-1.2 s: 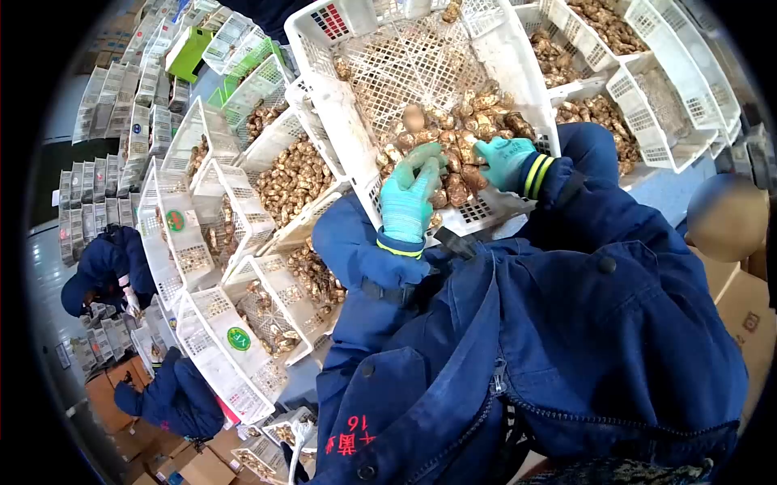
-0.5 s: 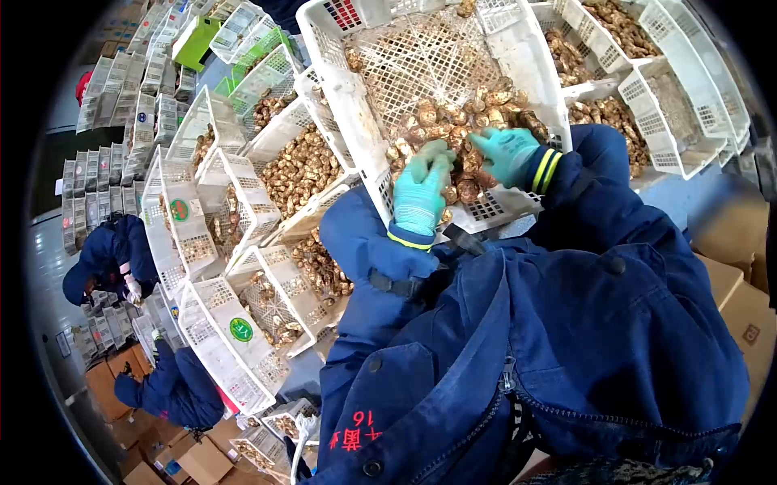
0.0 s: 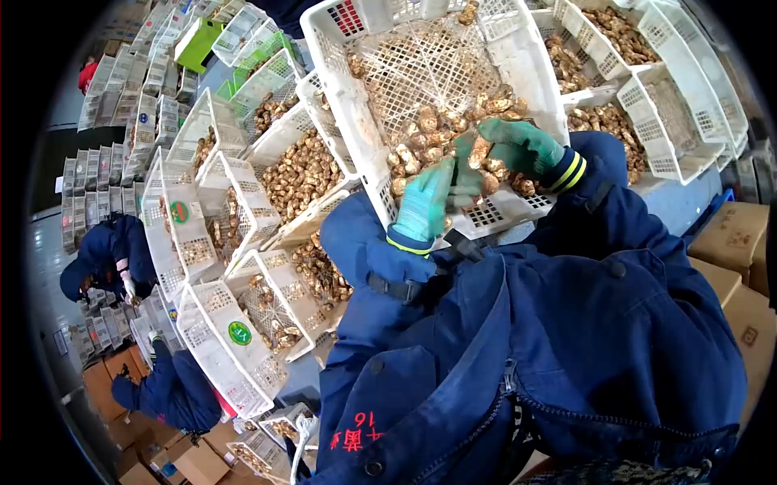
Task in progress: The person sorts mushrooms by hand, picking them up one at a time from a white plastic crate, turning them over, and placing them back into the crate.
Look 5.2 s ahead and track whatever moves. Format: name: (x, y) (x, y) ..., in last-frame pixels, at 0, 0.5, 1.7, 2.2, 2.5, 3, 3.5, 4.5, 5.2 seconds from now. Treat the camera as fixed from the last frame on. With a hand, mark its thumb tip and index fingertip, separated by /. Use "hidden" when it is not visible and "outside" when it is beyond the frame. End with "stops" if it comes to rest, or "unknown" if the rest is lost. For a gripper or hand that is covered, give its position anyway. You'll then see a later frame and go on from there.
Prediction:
small brown-and-cream mushroom: (480, 152) (495, 117) hidden hidden hidden hidden hidden hidden hidden
brown-capped long mushroom: hidden (484, 152) (461, 146) (445, 147) (447, 141) (481, 132) hidden hidden hidden
thick mottled mushroom: hidden hidden hidden hidden hidden (460, 179) (438, 167) (445, 169) (478, 155)
left hand: (446, 161)/(462, 162) (461, 177)/(475, 187) (451, 165)/(466, 176) (453, 179)/(456, 170) (466, 205)/(471, 197) (441, 165)/(452, 172) (434, 157)/(429, 137) (421, 152)/(424, 148) (441, 171)/(454, 188)
right hand: (496, 155)/(480, 138) (520, 107)/(501, 119) (475, 138)/(443, 119) (461, 163)/(438, 159) (471, 156)/(448, 159) (498, 130)/(467, 147) (447, 186)/(434, 164) (482, 209)/(460, 206) (479, 110)/(466, 90)

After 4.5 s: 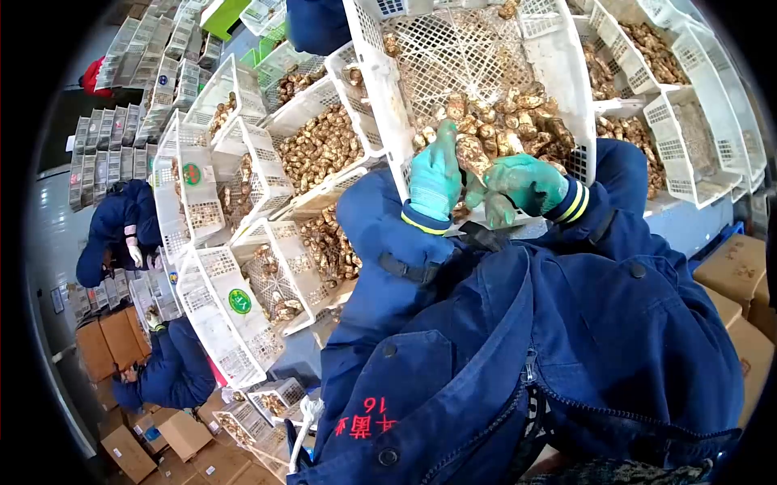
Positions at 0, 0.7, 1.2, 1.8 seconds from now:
thick mottled mushroom: (472, 156) (505, 147) (505, 147) hidden
tan thick-stemmed mushroom: hidden (484, 111) (461, 110) (469, 132)
left hand: (454, 134)/(456, 132) (470, 157)/(480, 175) (464, 150)/(481, 170) (447, 150)/(470, 136)
right hand: (510, 198)/(487, 193) (514, 102)/(503, 81) (475, 111)/(457, 96) (503, 160)/(476, 144)

